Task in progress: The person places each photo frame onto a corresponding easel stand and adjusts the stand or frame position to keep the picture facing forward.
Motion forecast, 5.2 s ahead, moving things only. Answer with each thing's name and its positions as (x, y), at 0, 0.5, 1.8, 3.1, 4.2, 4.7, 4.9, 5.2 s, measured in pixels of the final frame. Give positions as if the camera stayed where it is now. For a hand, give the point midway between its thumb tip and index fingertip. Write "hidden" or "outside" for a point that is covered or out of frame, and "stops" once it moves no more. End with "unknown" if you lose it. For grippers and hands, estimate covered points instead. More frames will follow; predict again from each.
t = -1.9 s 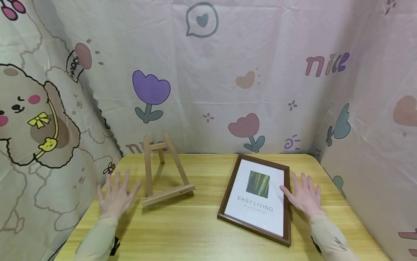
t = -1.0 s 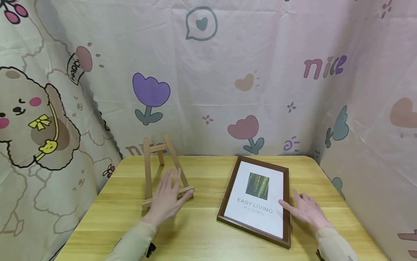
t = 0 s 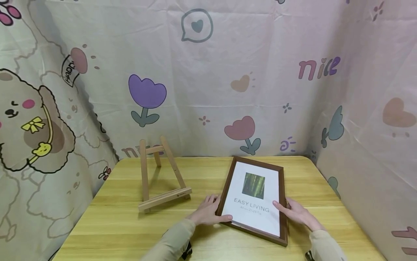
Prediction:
brown photo frame: (253, 197) (251, 195) (250, 193) (250, 183) (249, 173) (248, 169) (247, 168) (246, 165)
left hand: (222, 208) (220, 210) (221, 210) (220, 205) (219, 199) (217, 196) stops

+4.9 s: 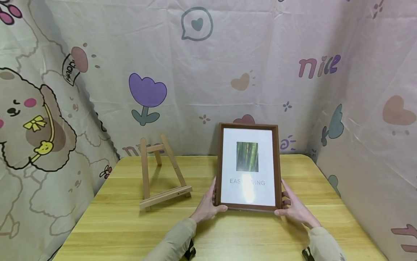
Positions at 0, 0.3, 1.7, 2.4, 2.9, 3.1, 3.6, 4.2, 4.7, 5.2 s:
brown photo frame: (248, 166) (246, 164) (228, 152) (216, 150) (206, 148) (202, 147) (191, 146) (179, 147) (171, 148) (165, 150)
left hand: (217, 193) (216, 192) (199, 185) (187, 183) (177, 182) (173, 182) (162, 182) (151, 183) (143, 185) (137, 187)
right hand: (276, 197) (274, 195) (258, 182) (246, 178) (236, 174) (232, 173) (222, 171) (212, 170) (204, 171) (198, 172)

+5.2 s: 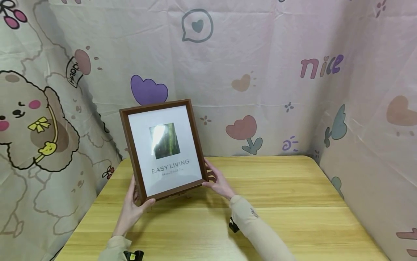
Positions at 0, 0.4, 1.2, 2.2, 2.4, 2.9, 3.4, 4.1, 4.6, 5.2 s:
brown photo frame: (166, 151) (162, 152) (156, 154) (154, 154) (154, 154) (153, 154) (153, 154) (161, 153) (167, 152) (172, 151)
wooden easel stand: (158, 176) (158, 176) (158, 176) (158, 176) (158, 176) (165, 198) (165, 198) (170, 196) (174, 195) (177, 194)
left hand: (138, 188) (135, 188) (129, 192) (128, 191) (128, 190) (131, 193) (133, 194) (137, 188) (142, 187) (146, 186)
right hand: (199, 172) (195, 174) (190, 175) (187, 177) (187, 178) (184, 180) (185, 179) (191, 177) (196, 176) (200, 176)

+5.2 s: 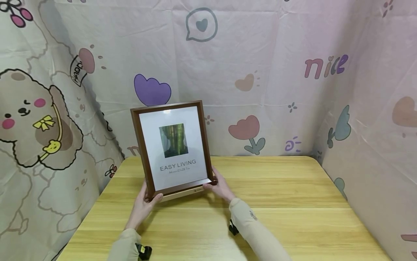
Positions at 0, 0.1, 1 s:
brown photo frame: (175, 150) (176, 150) (185, 148)
wooden easel stand: (182, 194) (184, 194) (191, 192)
left hand: (149, 185) (150, 185) (158, 182)
right hand: (203, 176) (203, 176) (211, 176)

